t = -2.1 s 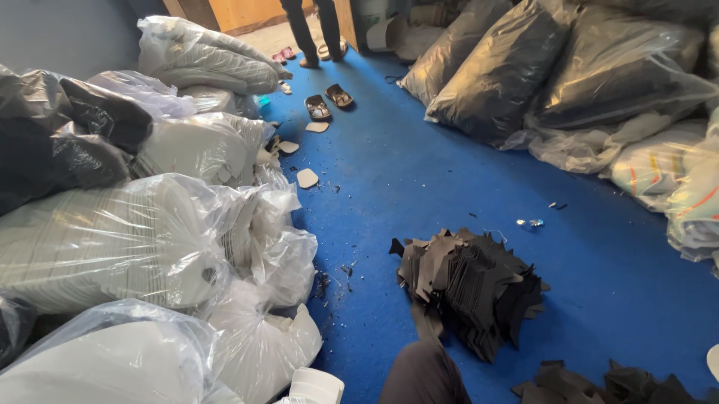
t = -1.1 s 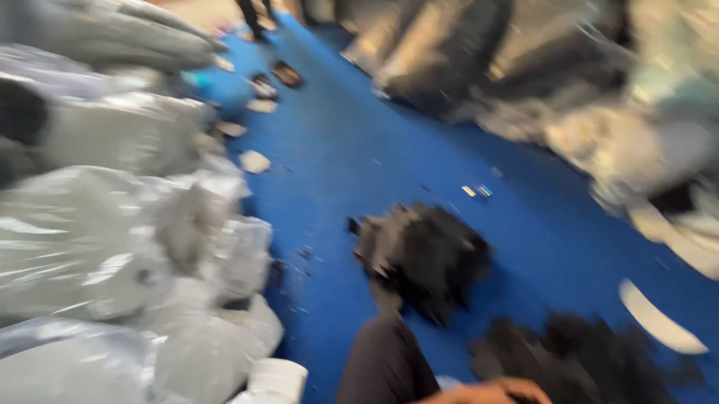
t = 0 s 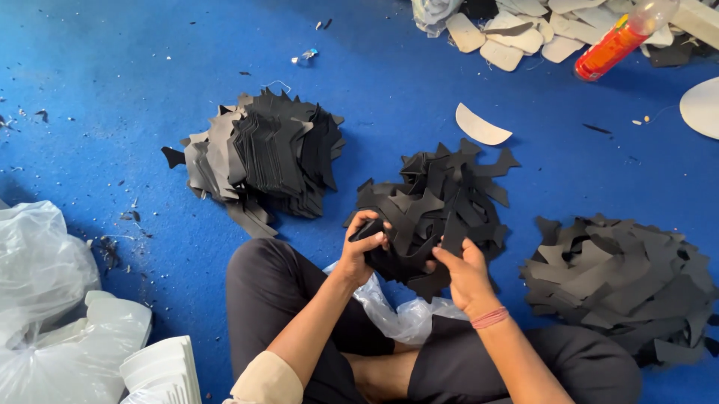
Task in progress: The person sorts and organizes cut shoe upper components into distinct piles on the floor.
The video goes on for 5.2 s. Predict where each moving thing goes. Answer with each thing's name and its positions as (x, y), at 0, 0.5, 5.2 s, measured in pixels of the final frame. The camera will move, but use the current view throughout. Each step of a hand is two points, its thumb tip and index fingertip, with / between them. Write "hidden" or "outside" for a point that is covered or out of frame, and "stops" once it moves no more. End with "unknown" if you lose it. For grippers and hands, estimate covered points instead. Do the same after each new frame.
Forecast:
curved black shoe piece: (449, 238) (444, 257) hidden
left hand: (383, 238)/(375, 216) (372, 238)/(366, 201) unknown

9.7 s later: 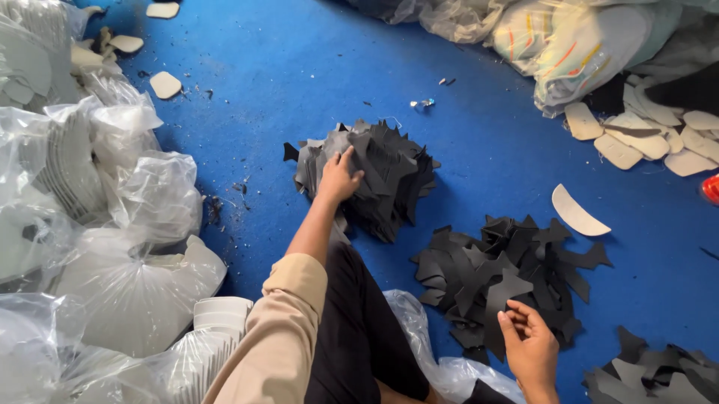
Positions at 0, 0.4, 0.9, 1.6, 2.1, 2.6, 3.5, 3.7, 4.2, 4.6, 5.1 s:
second stack of black cut shoe pieces: hidden hidden hidden hidden (418, 280) (421, 283) (419, 278) (421, 281) (432, 292) (408, 282) (419, 291)
black cut shoe strip: hidden hidden hidden hidden hidden hidden hidden hidden (451, 287) (602, 333) hidden
left hand: (359, 173)/(346, 141) (432, 262)/(425, 245) (430, 266)/(419, 250) (413, 249)/(420, 243) (416, 247)/(427, 244) (410, 242)/(434, 244) (402, 239)/(424, 238) (411, 246)/(423, 237) (435, 264)/(456, 266) (409, 252)/(408, 238) (420, 260)/(425, 254)
right hand: (501, 313)/(508, 303) (455, 316)/(456, 304) (463, 306)/(470, 295) (452, 292)/(480, 275) (448, 296)/(444, 285) (460, 288)/(471, 275) (438, 301)/(431, 295) (439, 308)/(433, 303) (452, 282)/(454, 286) (655, 335)/(649, 335) (624, 332)/(651, 329)

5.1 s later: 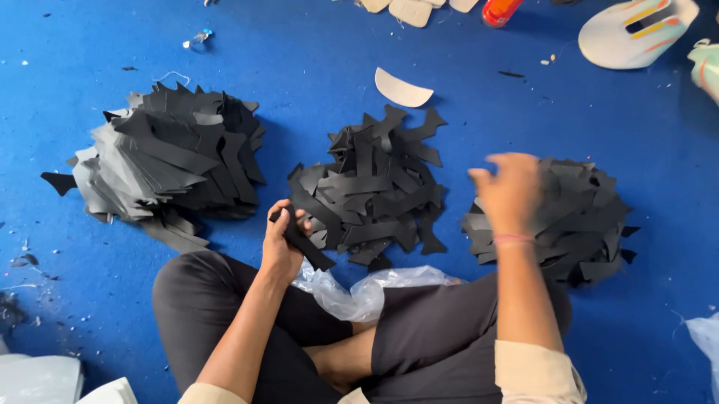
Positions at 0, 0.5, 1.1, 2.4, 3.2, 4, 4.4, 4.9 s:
second stack of black cut shoe pieces: (300, 239) (302, 244) (309, 241) (314, 243) (321, 240) (301, 244) (301, 239) (323, 258)
dark grey cut shoe strip: hidden hidden hidden (399, 250) (635, 196) (517, 198) stops
left hand: (284, 209)/(287, 200) (282, 204)/(294, 203) (292, 201)/(302, 201) (298, 209)/(307, 201) (304, 205)/(310, 198) (291, 209)/(290, 201) (276, 205)/(282, 199) (316, 214)/(330, 211)
right hand: (469, 176)/(485, 163) (475, 162)/(472, 146) (405, 233)/(408, 219) (408, 237)/(406, 230) (645, 192)/(643, 178) (415, 235)/(426, 205) (423, 212)/(420, 186) (338, 247)/(321, 245)

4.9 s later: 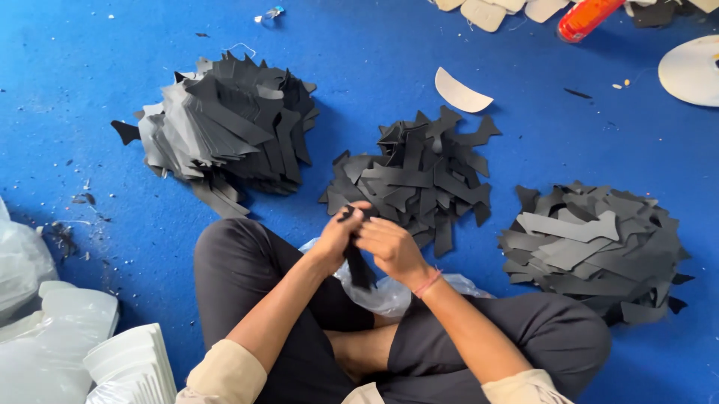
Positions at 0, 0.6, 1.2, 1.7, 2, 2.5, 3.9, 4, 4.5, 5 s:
second stack of black cut shoe pieces: (356, 254) (342, 231) (333, 231) (341, 236) (335, 238) (329, 232) (345, 230) (347, 230) (348, 232) (344, 222)
dark grey cut shoe strip: hidden hidden (394, 221) (613, 242) hidden hidden hidden hidden hidden hidden
left hand: (355, 209)/(368, 208) (305, 188)/(345, 191) (308, 194)/(315, 192) (323, 192)/(327, 190) (317, 192)/(320, 189) (314, 189)/(318, 186) (332, 193)/(337, 182) (339, 197)/(344, 184) (325, 197)/(337, 184) (348, 205)/(351, 192)
right hand: (374, 246)/(359, 240) (384, 198)/(388, 186) (427, 209)/(423, 208) (657, 243)/(648, 233) (498, 203)/(502, 188) (499, 185)/(488, 177) (459, 191)/(452, 176) (422, 211)/(410, 196) (394, 213)/(387, 206) (462, 196)/(456, 195)

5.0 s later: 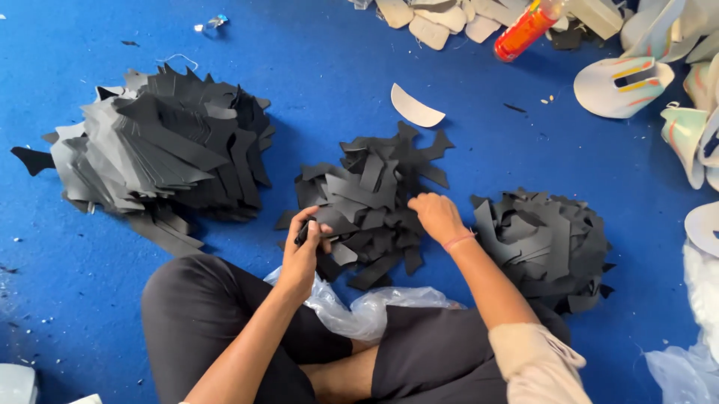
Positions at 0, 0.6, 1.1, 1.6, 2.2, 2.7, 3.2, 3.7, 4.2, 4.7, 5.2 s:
second stack of black cut shoe pieces: (312, 242) (336, 246) (323, 259) (307, 246) (250, 238) (288, 247) (327, 265) (321, 254) (310, 256) (289, 224) (292, 231)
black shoe strip with flared end: hidden hidden hidden hidden hidden (315, 221) (326, 242) (324, 259) (529, 190) (531, 253) (531, 253)
left hand: (317, 225)/(317, 211) (318, 230)/(321, 210) (325, 235)/(329, 214) (304, 221)/(299, 213) (211, 205)/(211, 196) (284, 219)/(269, 199) (329, 241)/(322, 214) (331, 244)/(325, 207) (310, 232)/(311, 211) (277, 205)/(265, 179) (299, 213)/(277, 187)
right hand: (421, 208)/(415, 207) (352, 255)/(344, 254) (341, 264)/(330, 255) (371, 234)/(370, 223) (319, 240)/(307, 224) (329, 232)/(331, 216) (341, 265)/(343, 247) (351, 285)/(332, 268) (501, 226)/(508, 206) (385, 247)/(390, 226) (365, 244)/(371, 226)

